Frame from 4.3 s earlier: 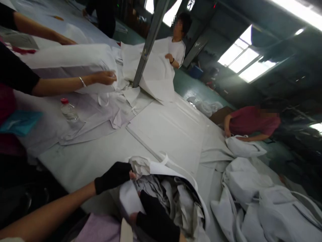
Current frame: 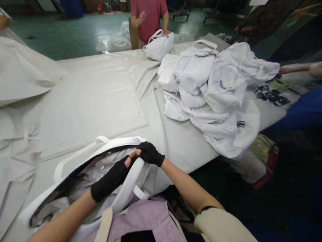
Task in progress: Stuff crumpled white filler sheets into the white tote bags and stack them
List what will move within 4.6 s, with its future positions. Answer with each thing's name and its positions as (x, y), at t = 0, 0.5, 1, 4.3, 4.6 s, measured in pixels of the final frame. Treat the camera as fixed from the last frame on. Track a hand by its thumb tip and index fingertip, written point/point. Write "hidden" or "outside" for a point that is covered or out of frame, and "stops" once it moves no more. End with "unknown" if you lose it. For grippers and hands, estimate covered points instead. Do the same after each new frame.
white zippered tote bag: (91, 188) (99, 182) (98, 179) (76, 192) (76, 189)
crumpled white filler paper: (88, 183) (97, 172) (93, 171) (88, 180) (87, 177)
right hand: (136, 149)/(139, 155) (130, 148)/(136, 153) (135, 148)/(140, 132) (70, 201)/(60, 206) (66, 200)/(51, 203)

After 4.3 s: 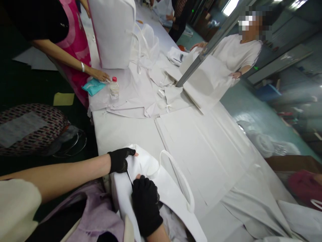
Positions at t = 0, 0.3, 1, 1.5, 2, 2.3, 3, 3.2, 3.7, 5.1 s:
white zippered tote bag: (153, 198) (157, 198) (151, 205) (147, 196) (146, 200) (151, 219) (146, 216) (152, 227) (153, 217) (150, 218)
crumpled white filler paper: (171, 225) (174, 226) (146, 188) (157, 193) (160, 199) (158, 206) (136, 230) outside (148, 234) (145, 197)
left hand: (138, 153)/(123, 155) (137, 155)/(137, 156) (129, 146)/(129, 152) (125, 159)/(128, 163) (130, 160)/(131, 161) (174, 181)/(180, 173) (166, 228)/(174, 232) (168, 237)/(181, 238) (172, 223)/(178, 231) (146, 229)/outside
right hand: (142, 184)/(140, 176) (143, 181)/(145, 172) (147, 181)/(147, 181) (121, 182)/(121, 174) (123, 179)/(126, 163) (160, 241)/(166, 220) (153, 237)/(157, 220) outside outside outside

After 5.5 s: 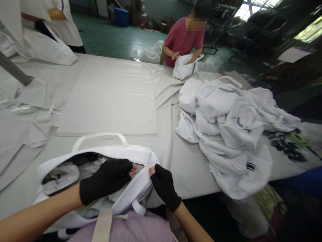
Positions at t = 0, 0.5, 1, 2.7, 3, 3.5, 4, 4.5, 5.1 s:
white zippered tote bag: (98, 185) (94, 186) (108, 182) (98, 191) (93, 189) (88, 182) (85, 179) (80, 182) (79, 181)
crumpled white filler paper: (83, 178) (87, 192) (90, 170) (80, 182) (76, 180) (69, 179) (63, 177) (60, 180) (60, 179)
left hand: (133, 171)/(136, 170) (150, 166)/(147, 163) (142, 160)/(141, 156) (67, 197)/(61, 192) (73, 182)/(71, 174) (71, 176)/(68, 171) (33, 180)/(35, 184) (25, 183)/(29, 188) (31, 188)/(34, 189)
right hand: (151, 167)/(152, 176) (160, 162)/(160, 162) (158, 157)/(158, 156) (75, 159)/(81, 161) (73, 175)/(73, 162) (73, 181)/(67, 170) (76, 185)/(76, 174) (77, 187)/(73, 179) (75, 187)/(73, 177)

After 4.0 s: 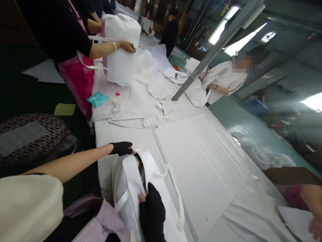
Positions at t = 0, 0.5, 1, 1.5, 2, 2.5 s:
white zippered tote bag: (147, 198) (145, 197) (145, 195) (144, 195) (149, 197) (144, 186)
right hand: (143, 195)/(148, 185) (142, 198)/(146, 188) (142, 196)/(147, 186) (141, 197)/(146, 188) (151, 184)/(151, 178) (143, 154)/(141, 158)

